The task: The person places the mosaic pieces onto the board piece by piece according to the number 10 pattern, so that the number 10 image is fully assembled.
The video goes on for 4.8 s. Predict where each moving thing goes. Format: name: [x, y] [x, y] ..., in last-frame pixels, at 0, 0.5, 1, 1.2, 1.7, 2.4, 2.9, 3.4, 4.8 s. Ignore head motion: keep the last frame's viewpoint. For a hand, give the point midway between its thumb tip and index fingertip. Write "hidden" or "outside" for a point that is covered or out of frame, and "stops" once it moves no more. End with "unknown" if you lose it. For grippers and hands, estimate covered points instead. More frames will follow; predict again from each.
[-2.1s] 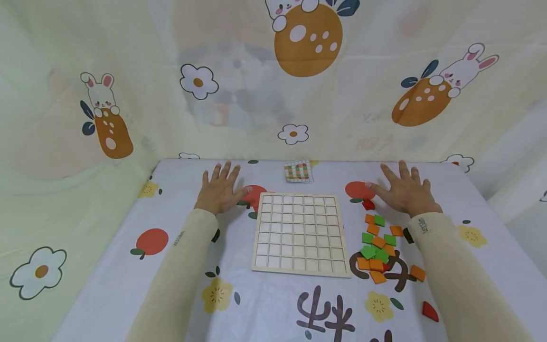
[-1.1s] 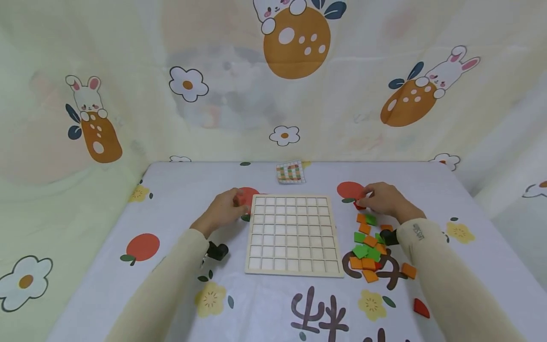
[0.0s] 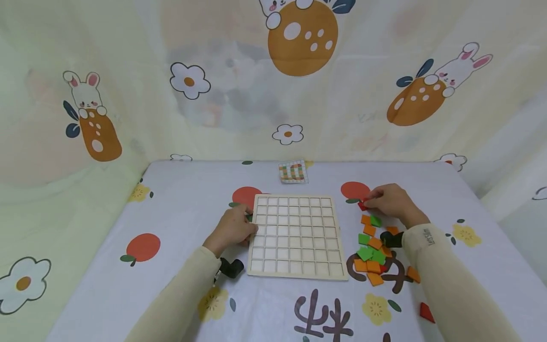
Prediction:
red quarter-circle mosaic piece: [363, 204] [340, 198] [320, 203] [318, 205] [317, 207] stops
right hand: [372, 201] [346, 195] [328, 200] [326, 203] [323, 206] [322, 207] [323, 207] [333, 202] [399, 231]

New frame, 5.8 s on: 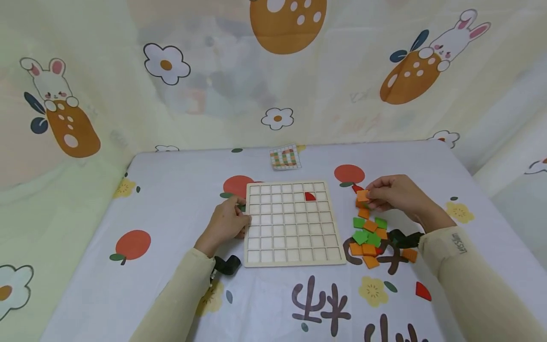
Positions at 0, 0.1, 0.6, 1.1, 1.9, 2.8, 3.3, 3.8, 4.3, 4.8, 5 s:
orange square mosaic piece: [362, 196] [357, 193] [329, 192] [312, 193] [304, 193] stops
right hand: [371, 191] [364, 188] [337, 187] [322, 188] [314, 188] [312, 189] [317, 187] [362, 186] stops

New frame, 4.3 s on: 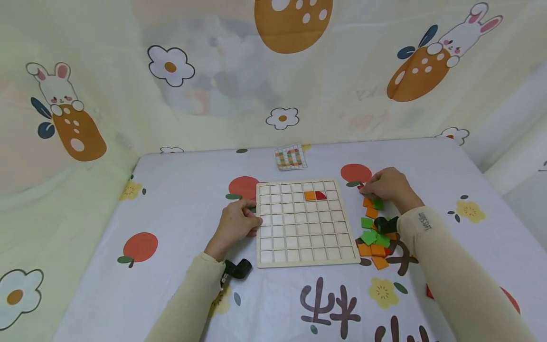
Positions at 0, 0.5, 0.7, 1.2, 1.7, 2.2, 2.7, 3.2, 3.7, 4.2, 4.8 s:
red quarter-circle mosaic piece: [362, 188] [360, 188] [360, 188] [349, 184] [314, 186] [300, 193] [299, 196] stops
right hand: [370, 191] [368, 189] [367, 188] [356, 180] [324, 182] [309, 188] [307, 190] [306, 191] [307, 192] [311, 183] [371, 193]

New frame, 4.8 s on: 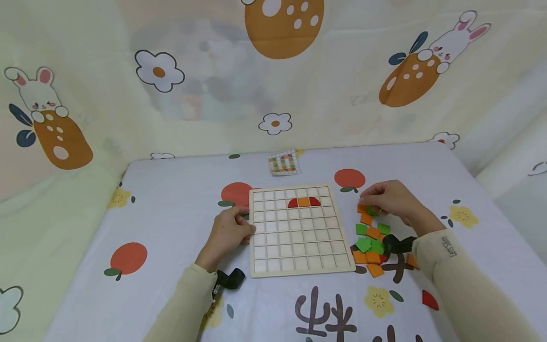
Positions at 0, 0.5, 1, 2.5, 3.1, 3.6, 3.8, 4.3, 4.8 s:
green square mosaic piece: [373, 210] [373, 209] [372, 210] [328, 208] [318, 209] stops
right hand: [365, 198] [377, 207] [376, 207] [336, 202] [326, 202] [325, 205] [325, 204] [326, 206] [334, 201]

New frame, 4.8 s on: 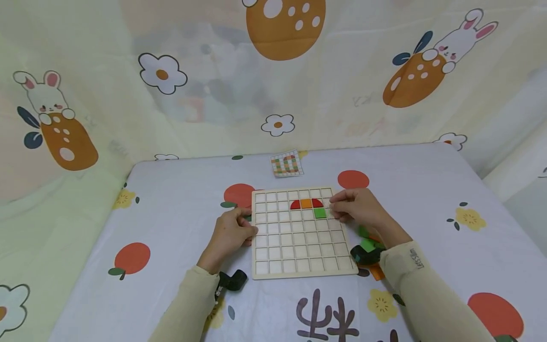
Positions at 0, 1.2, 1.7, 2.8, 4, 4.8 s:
green square mosaic piece: hidden [386, 230] [387, 234] [371, 221] [313, 213] [298, 213]
right hand: [337, 203] [390, 225] [392, 234] [379, 216] [323, 208] [310, 208]

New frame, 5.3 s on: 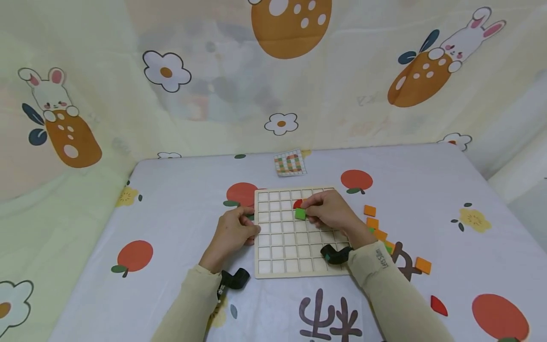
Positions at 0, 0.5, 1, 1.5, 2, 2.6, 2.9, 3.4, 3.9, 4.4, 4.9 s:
orange square mosaic piece: [369, 210] [369, 210] [369, 210] [369, 210] [368, 210] [368, 211] [366, 209] [350, 210] [335, 216] [329, 220] [327, 222]
right hand: [311, 209] [310, 208] [318, 201] [368, 201] [373, 208] [373, 209] [372, 205] [360, 205] [344, 211] [338, 215] [336, 216]

